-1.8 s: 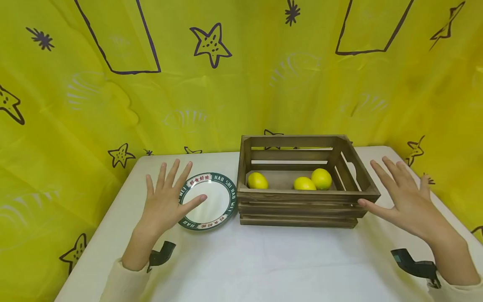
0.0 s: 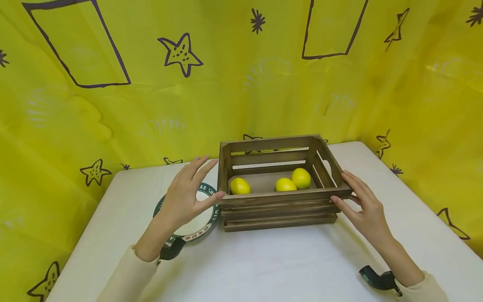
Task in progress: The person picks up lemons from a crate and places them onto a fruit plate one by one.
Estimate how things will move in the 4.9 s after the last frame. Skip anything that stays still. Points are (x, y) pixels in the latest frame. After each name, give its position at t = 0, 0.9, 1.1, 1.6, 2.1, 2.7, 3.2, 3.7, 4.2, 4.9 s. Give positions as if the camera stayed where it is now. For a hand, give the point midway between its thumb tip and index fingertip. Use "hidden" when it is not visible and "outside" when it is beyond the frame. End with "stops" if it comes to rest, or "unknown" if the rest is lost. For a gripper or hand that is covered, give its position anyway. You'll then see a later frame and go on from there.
left hand: (223, 176) (259, 166) (266, 165) (277, 156) (278, 149) (288, 143) (296, 141) (304, 142) (307, 144) (312, 153)

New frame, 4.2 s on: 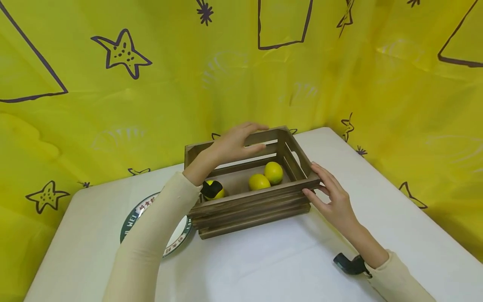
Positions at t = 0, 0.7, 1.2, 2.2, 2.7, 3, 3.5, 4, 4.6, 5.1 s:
yellow lemon: (259, 183) (259, 183) (259, 183) (259, 182) (257, 184) (257, 184) (257, 185) (259, 185) (265, 179) (268, 172)
left hand: (271, 137) (278, 146) (276, 152) (266, 178) (263, 182) (262, 184) (262, 187) (264, 185) (270, 177) (274, 170)

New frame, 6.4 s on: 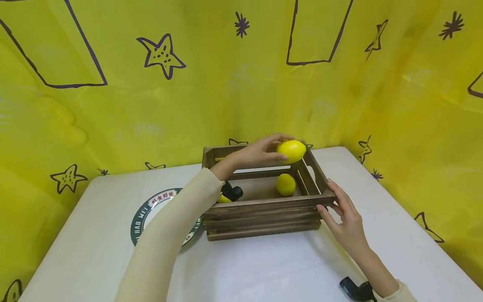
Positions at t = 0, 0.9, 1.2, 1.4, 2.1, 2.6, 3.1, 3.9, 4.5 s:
yellow lemon: (291, 152) (269, 135) (260, 137) (255, 138) (231, 137) (201, 143) (185, 156) (177, 178) (176, 191)
left hand: (294, 150) (273, 133) (263, 134) (258, 136) (233, 137) (202, 144) (184, 159) (179, 181) (179, 193)

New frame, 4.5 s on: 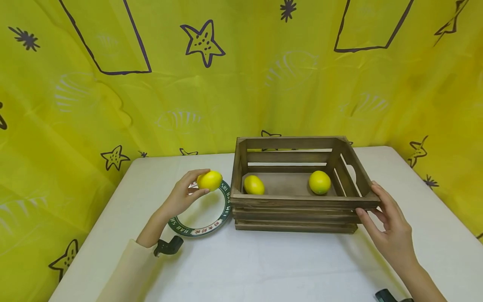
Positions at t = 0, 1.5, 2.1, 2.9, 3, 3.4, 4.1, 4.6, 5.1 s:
yellow lemon: (210, 180) (214, 203) stops
left hand: (212, 182) (222, 204) (219, 202) (208, 185) (208, 184) (215, 184) (236, 168) (252, 149) (266, 132)

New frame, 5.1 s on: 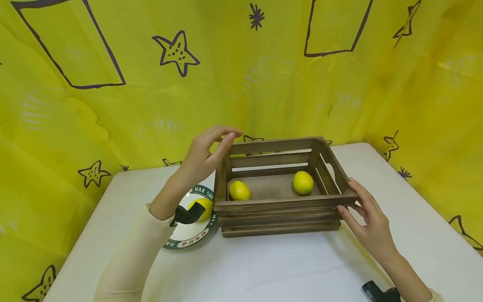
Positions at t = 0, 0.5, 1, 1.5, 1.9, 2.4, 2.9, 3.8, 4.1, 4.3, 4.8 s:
left hand: (241, 137) (252, 124) (270, 117) (289, 121) (301, 126) (323, 139) (327, 143) (320, 174) (316, 177) (313, 180) (310, 187)

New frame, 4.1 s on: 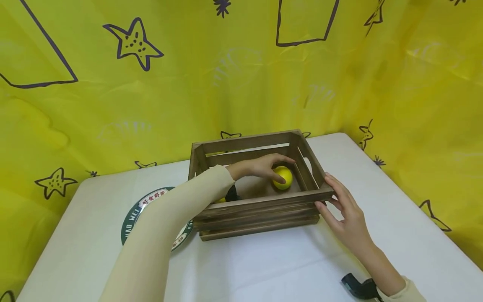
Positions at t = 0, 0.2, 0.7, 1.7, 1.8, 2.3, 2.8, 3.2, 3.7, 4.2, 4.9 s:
yellow lemon: (282, 178) (282, 178) (280, 180) (280, 175) (281, 171) (282, 162) (284, 157) (282, 151) (280, 142) (279, 136) (273, 122)
left hand: (294, 172) (291, 175) (289, 182) (290, 178) (291, 174) (293, 165) (296, 160) (295, 153) (293, 144) (291, 138) (285, 120)

